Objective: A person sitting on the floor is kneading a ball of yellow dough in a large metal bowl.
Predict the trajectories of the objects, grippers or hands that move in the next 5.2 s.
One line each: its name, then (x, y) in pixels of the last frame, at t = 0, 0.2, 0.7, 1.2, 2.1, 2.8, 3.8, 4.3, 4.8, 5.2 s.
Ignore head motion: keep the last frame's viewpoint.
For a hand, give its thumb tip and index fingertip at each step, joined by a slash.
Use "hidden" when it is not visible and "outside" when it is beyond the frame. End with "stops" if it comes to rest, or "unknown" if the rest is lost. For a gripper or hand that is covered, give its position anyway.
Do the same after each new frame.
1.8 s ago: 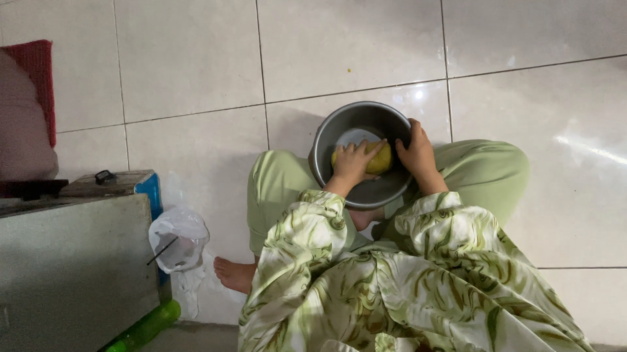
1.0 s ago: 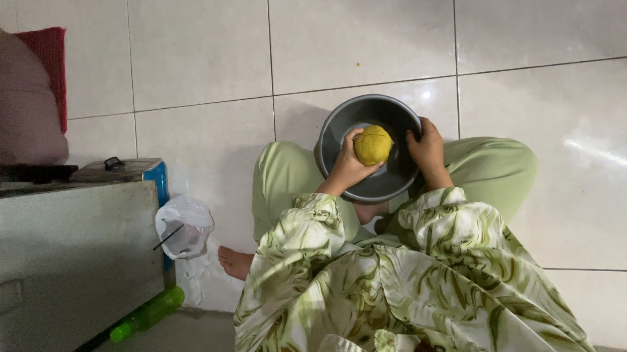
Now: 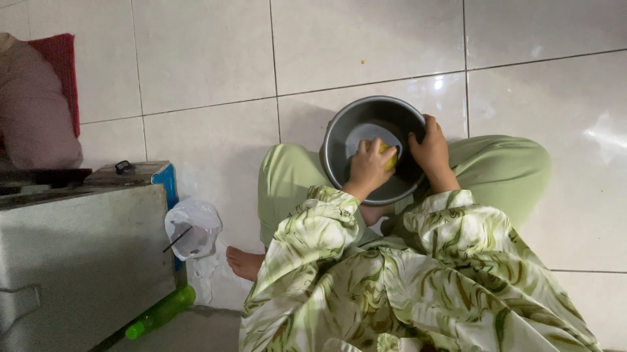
yellow dough ball: (382, 156) (379, 157) (379, 146) (379, 155) (382, 145) (373, 152) (364, 156) (374, 159) (367, 156) (368, 149)
left hand: (391, 166)/(391, 152) (386, 168)/(384, 152) (380, 164)/(389, 128) (374, 173)/(383, 134) (377, 163)/(377, 129) (361, 160)/(367, 135) (324, 120)/(333, 107) (322, 122)/(330, 110) (323, 122)/(331, 109) (328, 127)/(332, 113)
right hand: (411, 135)/(423, 117) (411, 134)/(424, 116) (412, 134)/(423, 115) (409, 136)/(421, 117) (409, 137)/(420, 116) (385, 164)/(384, 133) (363, 170)/(360, 137) (380, 180)/(383, 138) (365, 173)/(362, 157) (366, 158)/(373, 141)

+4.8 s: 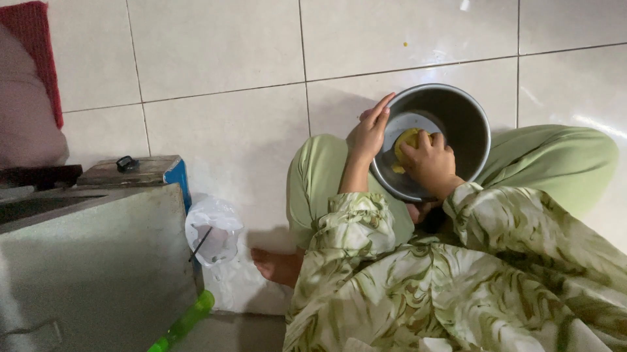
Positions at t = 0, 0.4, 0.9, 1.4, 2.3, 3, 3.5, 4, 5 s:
yellow dough ball: (412, 147) (426, 140) (417, 152) (426, 136) (405, 143) (412, 131) (417, 143) (421, 132) (421, 125)
left hand: (385, 110)/(392, 94) (385, 116)/(388, 99) (387, 113)/(391, 99) (389, 113)/(388, 98) (387, 109)/(386, 97) (386, 116)/(383, 106) (388, 113)/(384, 103) (385, 103)/(384, 98) (382, 106)/(385, 95)
right hand: (409, 165)/(407, 148) (423, 150)/(433, 130) (417, 165)/(418, 147) (423, 148)/(430, 128) (404, 158)/(416, 139) (402, 136)/(428, 110) (405, 163)/(409, 133) (418, 138)/(424, 113) (412, 157)/(414, 130)

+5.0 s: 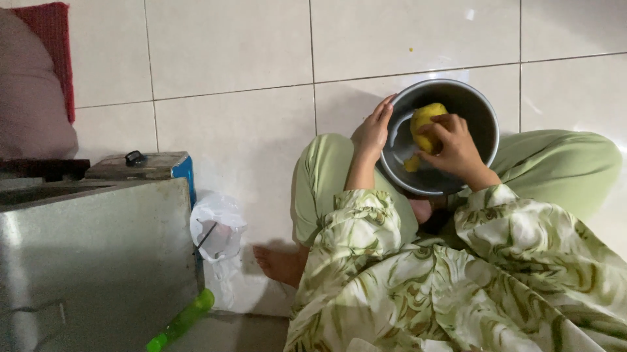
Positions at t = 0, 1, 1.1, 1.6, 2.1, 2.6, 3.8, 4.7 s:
yellow dough ball: (428, 126) (417, 140) (412, 142) (411, 149) (412, 148) (421, 142) (423, 152) (412, 148)
large metal bowl: (439, 138) (441, 137) (440, 139) (437, 151) stops
left hand: (391, 105)/(394, 96) (395, 106)/(393, 98) (397, 110)/(392, 90) (401, 117)/(407, 98) (400, 120)/(405, 100) stops
right hand: (419, 157)/(422, 130) (416, 166)/(407, 128) (408, 170)/(406, 126) (403, 171)/(413, 131) (409, 167)/(415, 126) (409, 152)/(430, 117) (420, 168)/(423, 137) (403, 175)/(421, 132)

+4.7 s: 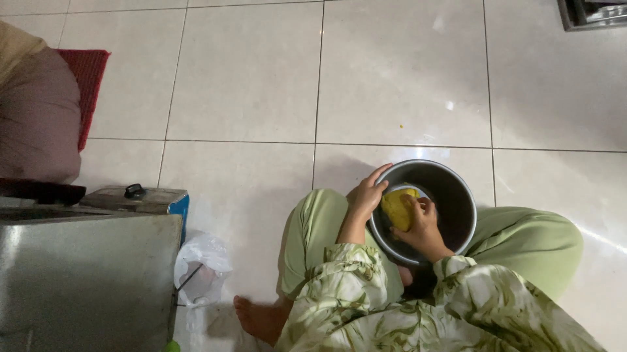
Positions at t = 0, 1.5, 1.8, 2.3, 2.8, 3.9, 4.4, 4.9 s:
yellow dough ball: (400, 208) (397, 207) (396, 206) (396, 204) (396, 202) (426, 206) (426, 211) (420, 215)
left hand: (386, 183)/(392, 165) (385, 182)/(393, 164) (385, 183)/(393, 163) (386, 182)/(392, 163) (385, 182)/(391, 163) (429, 196)/(425, 177) (443, 206)/(432, 188) (427, 196)/(423, 193)
right hand: (391, 232)/(408, 195) (387, 218)/(407, 184) (392, 225)/(397, 191) (392, 222)/(401, 189) (392, 223)/(397, 191) (417, 222)/(439, 188) (420, 228)/(432, 187) (425, 194)/(421, 198)

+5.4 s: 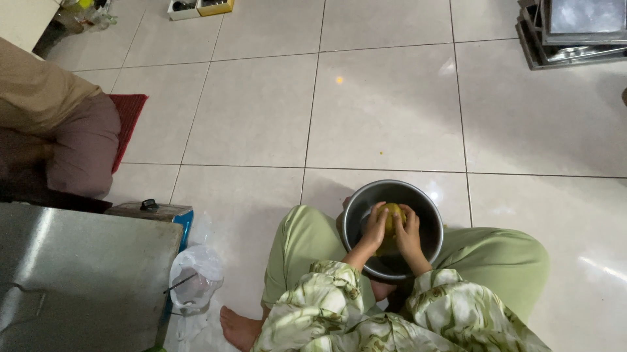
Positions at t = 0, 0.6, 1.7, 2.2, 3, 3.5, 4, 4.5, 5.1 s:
yellow dough ball: (391, 221) (397, 233) (398, 231) (389, 224) (397, 215) (390, 219) (392, 219) (384, 225) (391, 229)
left hand: (387, 207)/(386, 200) (401, 248)/(398, 221) (411, 245)/(404, 220) (413, 233)/(413, 222) (410, 224)/(403, 195) (397, 233)/(400, 211) (398, 228)/(397, 208) (377, 235)/(392, 214) (386, 251)/(408, 225)
right hand: (396, 212)/(401, 205) (400, 218)/(396, 211) (427, 213)/(432, 206) (432, 219)/(436, 210) (430, 221)/(441, 206) (430, 222)/(439, 208) stops

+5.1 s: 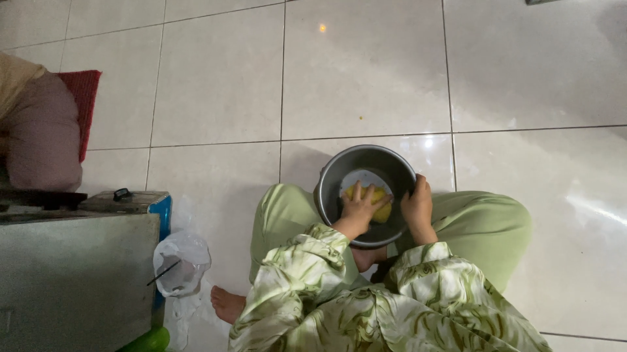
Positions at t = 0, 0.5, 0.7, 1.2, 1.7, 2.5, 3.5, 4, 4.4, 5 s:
yellow dough ball: (370, 202) (377, 190) (372, 190) (376, 196) (369, 190) (364, 179) (369, 196) (373, 196) (370, 198) (372, 191)
left hand: (366, 226)/(387, 197) (377, 200)/(387, 176) (372, 202)/(376, 174) (371, 209)/(383, 183) (354, 202)/(375, 180) (340, 202)/(367, 175) (361, 209)/(373, 190) (374, 213)/(381, 178) (361, 210)/(378, 180) (366, 206)/(380, 176)

